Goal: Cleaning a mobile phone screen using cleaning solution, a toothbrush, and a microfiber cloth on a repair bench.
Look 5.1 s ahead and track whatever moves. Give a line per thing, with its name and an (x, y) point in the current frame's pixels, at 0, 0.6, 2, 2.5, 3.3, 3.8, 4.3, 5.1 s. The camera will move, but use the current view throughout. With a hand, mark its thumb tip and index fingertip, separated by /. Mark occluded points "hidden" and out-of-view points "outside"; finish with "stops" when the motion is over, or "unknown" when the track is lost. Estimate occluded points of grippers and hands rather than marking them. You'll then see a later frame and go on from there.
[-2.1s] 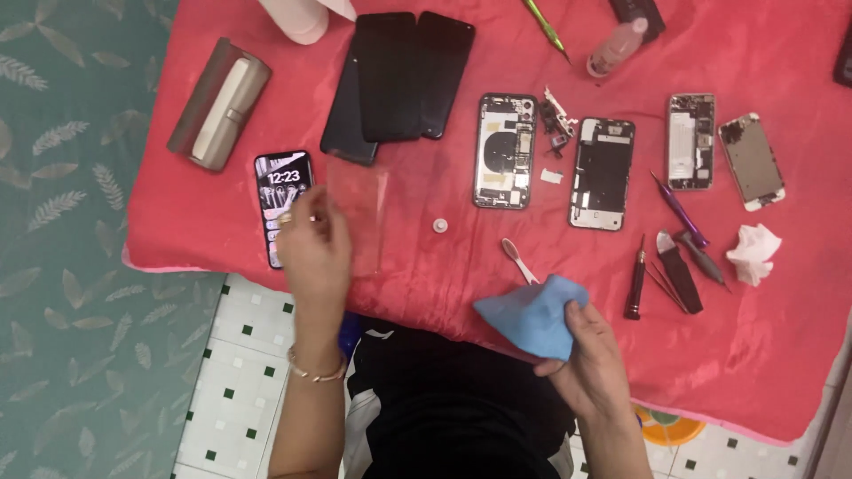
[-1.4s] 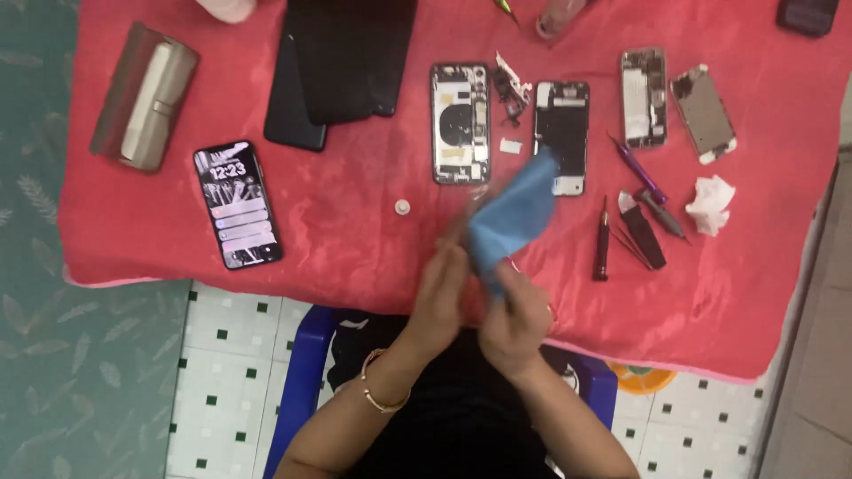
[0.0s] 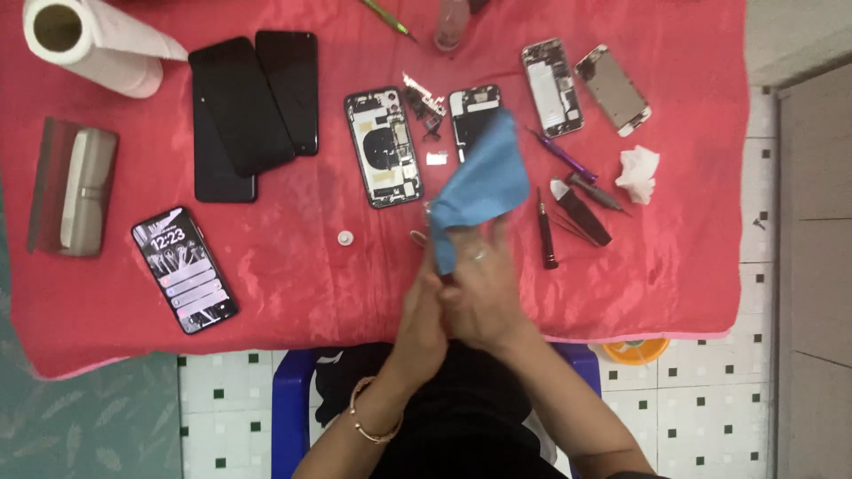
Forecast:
blue microfiber cloth: (479, 186) (452, 229) (471, 279) (495, 241) (481, 214) (452, 267) (442, 273) (441, 268)
clear phone case: (459, 246) (439, 227) (385, 237) (419, 237) (422, 256) (395, 226) (424, 230) (467, 249)
left hand: (398, 261)/(408, 201) (405, 271)/(411, 208) (337, 262)/(369, 189) (380, 263)/(406, 197) (401, 261)/(420, 210) (376, 232)/(368, 177) (405, 252)/(415, 181) (460, 289)/(475, 240)
right hand: (442, 301)/(426, 247) (430, 310)/(423, 289) (511, 289)/(498, 274) (511, 267)/(514, 256) (437, 268)/(439, 237) (434, 312)/(433, 310) (433, 312)/(434, 316) (464, 301)/(451, 303)

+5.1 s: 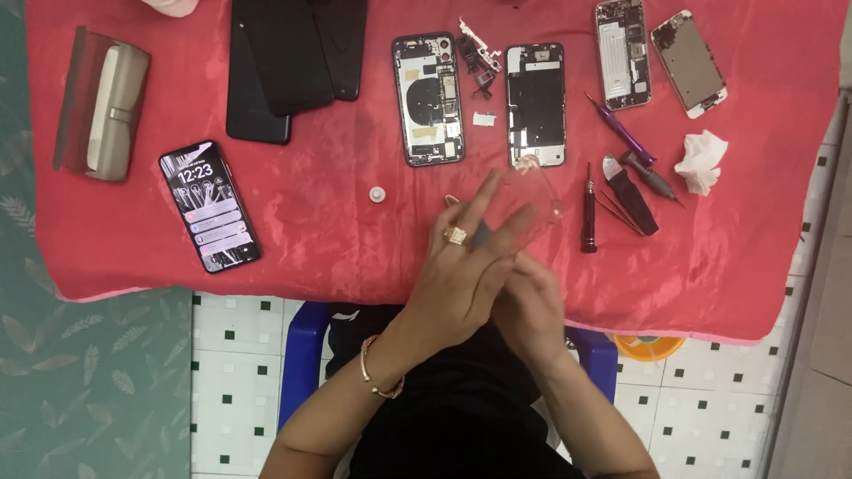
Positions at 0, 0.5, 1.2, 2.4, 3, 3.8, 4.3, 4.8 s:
blue microfiber cloth: (479, 237) (531, 260) (466, 264) (483, 269) (485, 265) (478, 260) (466, 268) (484, 268)
clear phone case: (513, 220) (516, 251) (477, 217) (477, 232) (478, 240) (470, 240) (489, 223) (486, 222)
left hand: (508, 260)/(531, 209) (480, 274)/(486, 222) (461, 238)/(463, 164) (463, 298)/(464, 206) (476, 277)/(513, 229) (490, 314)/(500, 244) (455, 240)/(482, 197) (472, 271)/(483, 186)
right hand: (500, 274)/(486, 275) (493, 297)/(527, 287) (446, 307)/(447, 298) (458, 292)/(477, 273) (470, 281)/(472, 279) (471, 292)/(474, 279) (443, 315)/(455, 304) (457, 310)/(462, 297)

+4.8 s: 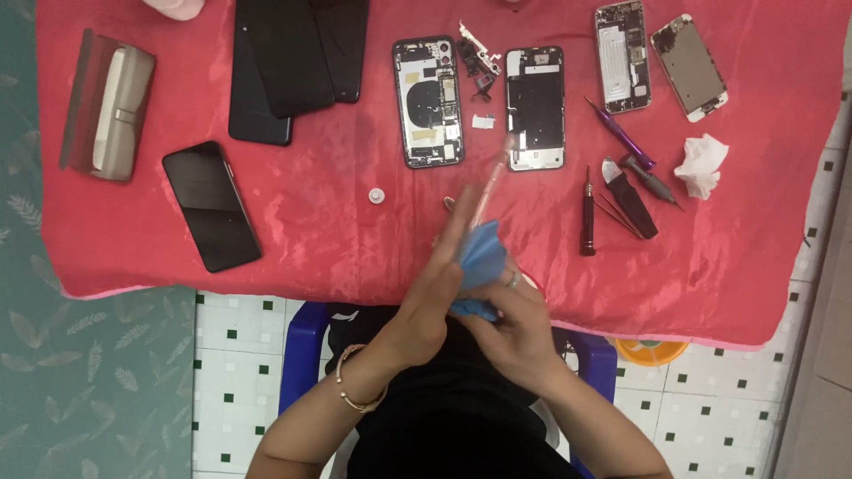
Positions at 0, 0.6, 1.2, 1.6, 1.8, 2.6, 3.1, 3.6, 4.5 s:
blue microfiber cloth: (479, 266) (514, 256) (628, 205) (444, 215) (457, 193) (477, 198) (534, 230) (506, 251) (467, 268)
clear phone case: (479, 220) (447, 218) (468, 237) (486, 230) (481, 227) (490, 224) (462, 269) stops
left hand: (463, 268)/(477, 184) (426, 269)/(432, 186) (420, 242)/(457, 185) (432, 262)/(474, 232) (440, 249)/(476, 216) (473, 263)/(478, 202) (451, 274)/(424, 222) (479, 258)/(485, 246) (449, 254)/(461, 246)
right hand: (452, 307)/(456, 294) (552, 239)/(530, 242) (554, 260)/(537, 248) (434, 308)/(456, 232) (431, 308)/(457, 230) (506, 225)/(528, 195) (563, 222)/(555, 203) (554, 243)/(560, 205) (528, 232)/(507, 229)

